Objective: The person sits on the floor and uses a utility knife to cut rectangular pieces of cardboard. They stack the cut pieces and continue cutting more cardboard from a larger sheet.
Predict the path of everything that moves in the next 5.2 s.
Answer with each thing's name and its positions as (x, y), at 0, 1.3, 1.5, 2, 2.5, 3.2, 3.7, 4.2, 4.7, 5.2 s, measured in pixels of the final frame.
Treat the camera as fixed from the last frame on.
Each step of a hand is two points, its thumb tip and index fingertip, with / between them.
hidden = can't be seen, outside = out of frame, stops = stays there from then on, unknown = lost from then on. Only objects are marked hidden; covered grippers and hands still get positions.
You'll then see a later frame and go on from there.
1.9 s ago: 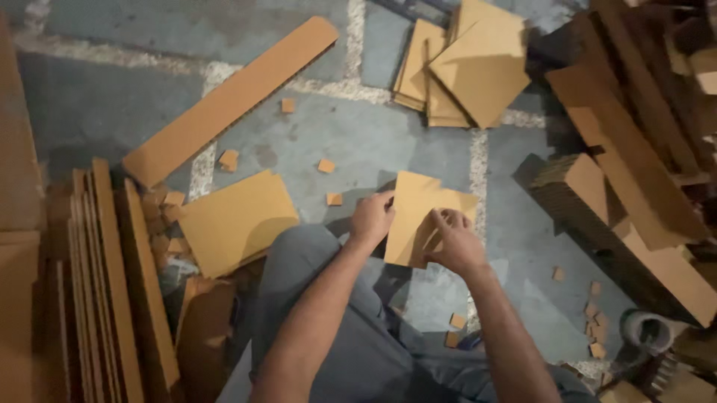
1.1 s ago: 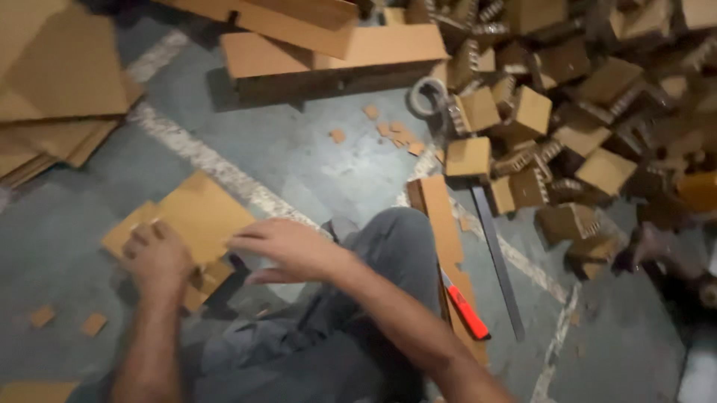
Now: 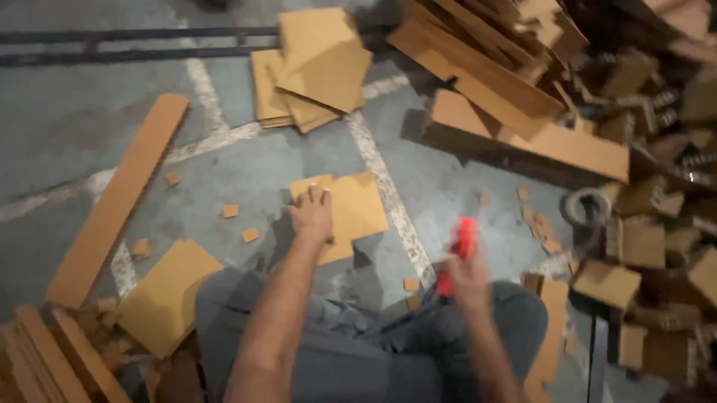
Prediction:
red utility knife: (457, 255) (360, 256) (362, 257) (365, 246) (351, 218) (374, 217) (339, 190) (333, 186) stops
left hand: (330, 244)/(324, 191) (335, 248)/(330, 192) (336, 246)/(329, 193) (336, 247)/(332, 191) (338, 235)/(332, 193) (335, 237)/(332, 190) (339, 216)/(332, 189) (311, 215)/(303, 198) stops
right hand: (451, 256)/(459, 235) (372, 245)/(366, 261) (372, 247)/(366, 260) (369, 253)/(367, 241) (354, 228)/(360, 210) (381, 233)/(388, 211) (341, 209)/(353, 206) stops

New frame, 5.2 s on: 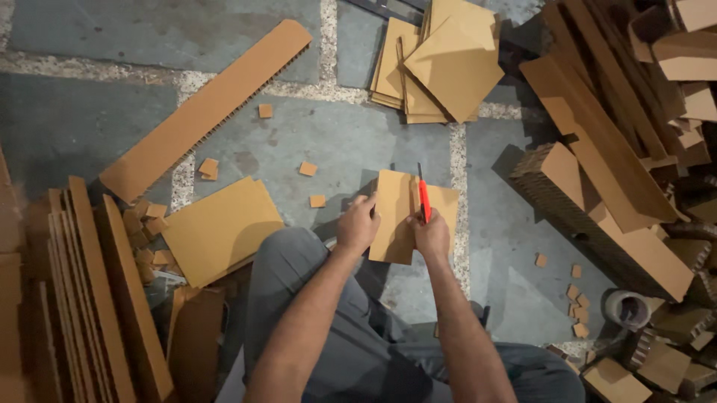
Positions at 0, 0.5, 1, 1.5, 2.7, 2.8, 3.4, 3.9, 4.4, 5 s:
red utility knife: (423, 198) (422, 199) (459, 247) (428, 215) (419, 232) (417, 242) (476, 273) (537, 261) (477, 225) (460, 223)
left hand: (379, 212)/(377, 192) (398, 219)/(403, 194) (392, 232)/(404, 194) (399, 216)/(405, 193) (398, 216)/(405, 192) (398, 216)/(405, 192) (388, 244)/(403, 195) stops
right hand: (410, 218)/(419, 217) (412, 218)/(420, 216) (453, 245)/(455, 244) (422, 240)/(433, 211) (421, 263)/(426, 231) (419, 272)/(423, 238) (476, 296)/(475, 282) (522, 266)/(532, 266) (474, 236)/(471, 236) (461, 243)/(461, 233)

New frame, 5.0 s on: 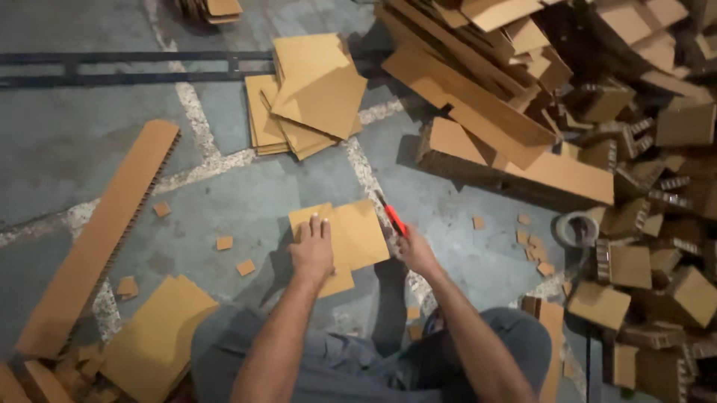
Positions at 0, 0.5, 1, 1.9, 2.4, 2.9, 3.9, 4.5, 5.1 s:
red utility knife: (394, 219) (416, 230) (471, 221) (436, 218) (489, 226) (444, 222) (390, 268) (390, 280) (383, 279)
right hand: (402, 238)/(400, 228) (420, 228)/(414, 236) (457, 227)/(469, 225) (430, 233)/(439, 218) (471, 230)/(476, 227) (437, 222)/(436, 217) (392, 269)/(385, 265) (393, 269)/(382, 286) (384, 277)/(376, 276)

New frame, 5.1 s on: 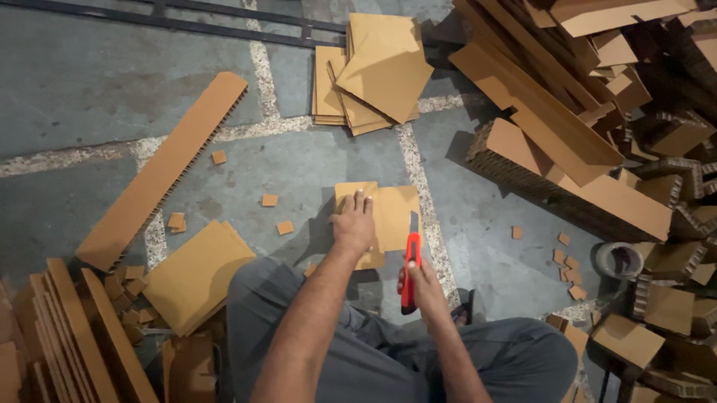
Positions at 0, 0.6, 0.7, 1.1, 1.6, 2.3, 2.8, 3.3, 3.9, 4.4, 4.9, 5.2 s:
red utility knife: (411, 264) (413, 255) (414, 255) (397, 225) (384, 207) (385, 227) (389, 258) (389, 291) (384, 209) (383, 209) (382, 216) (387, 232)
left hand: (368, 248)/(368, 197) (367, 247)/(368, 196) (367, 248)/(368, 195) (368, 235)/(369, 197) (370, 220)/(371, 196) stops
right hand: (413, 262)/(404, 260) (414, 262)/(409, 254) (413, 263)/(410, 252) (395, 247)/(406, 223) (387, 231)/(388, 202) (392, 249)/(389, 221) (397, 285)/(395, 253) (399, 315)/(397, 281) (387, 230)/(389, 202) (390, 225)/(387, 201) (388, 234)/(387, 211) (394, 252)/(391, 226)

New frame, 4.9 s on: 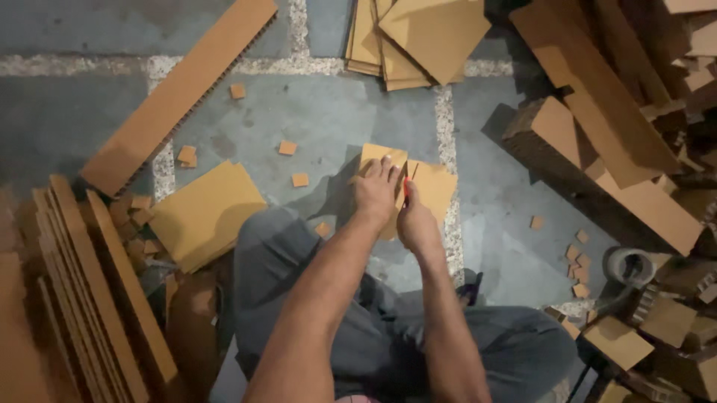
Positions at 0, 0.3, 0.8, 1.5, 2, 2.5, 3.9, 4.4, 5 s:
red utility knife: (406, 188) (407, 205) (402, 248) (425, 245) (411, 222) (409, 183) (409, 264) (435, 226) (404, 175)
bunch of small cardboard rectangles: hidden hidden (433, 201) (444, 193) (456, 194) (456, 194) (456, 194) (468, 181) (485, 171)
left hand: (389, 191)/(397, 164) (389, 190)/(397, 166) (388, 190)/(396, 165) (389, 209)/(395, 163) (385, 191)/(390, 162) (389, 189)/(391, 162) (386, 188)/(391, 161) (386, 185)/(390, 160) (391, 185)/(392, 160)
right hand: (409, 209)/(411, 183) (410, 228)/(412, 200) (402, 281)/(409, 246) (425, 270)/(428, 239) (417, 249)/(422, 219) (410, 210)/(414, 179) (417, 297)/(412, 258) (429, 255)/(435, 220) (409, 198)/(411, 169)

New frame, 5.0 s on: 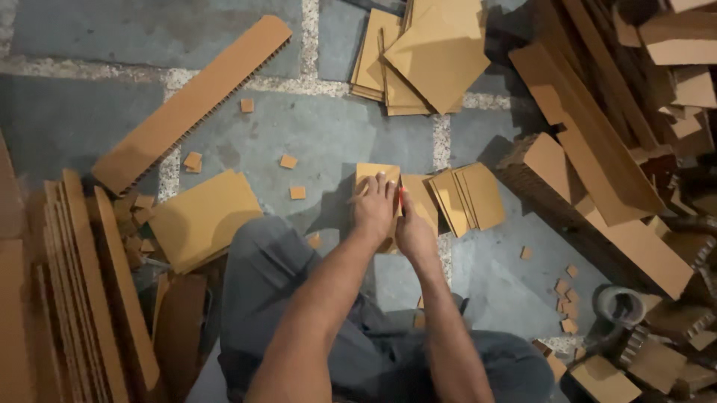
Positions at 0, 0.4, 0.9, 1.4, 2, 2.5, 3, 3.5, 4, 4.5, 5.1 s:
red utility knife: (400, 197) (399, 197) (402, 263) (409, 265) (408, 253) (437, 228) (437, 216) (428, 222) (399, 207) (400, 210) (394, 269)
left hand: (387, 206)/(390, 182) (386, 206)/(390, 181) (384, 203)/(391, 176) (379, 235)/(383, 185) (383, 233)/(388, 187) (382, 244)/(389, 192) (381, 243)/(392, 187) (381, 240)/(389, 187) (384, 221)/(390, 195) (382, 220)/(389, 196) (377, 250)/(389, 193)
right hand: (403, 219)/(407, 192) (406, 222)/(404, 190) (405, 295)/(404, 256) (409, 298)/(412, 259) (412, 273)/(414, 245) (433, 249)/(442, 232) (432, 232)/(440, 225) (421, 239)/(435, 224) (395, 235)/(405, 207) (400, 240)/(404, 209) (393, 311)/(399, 270)

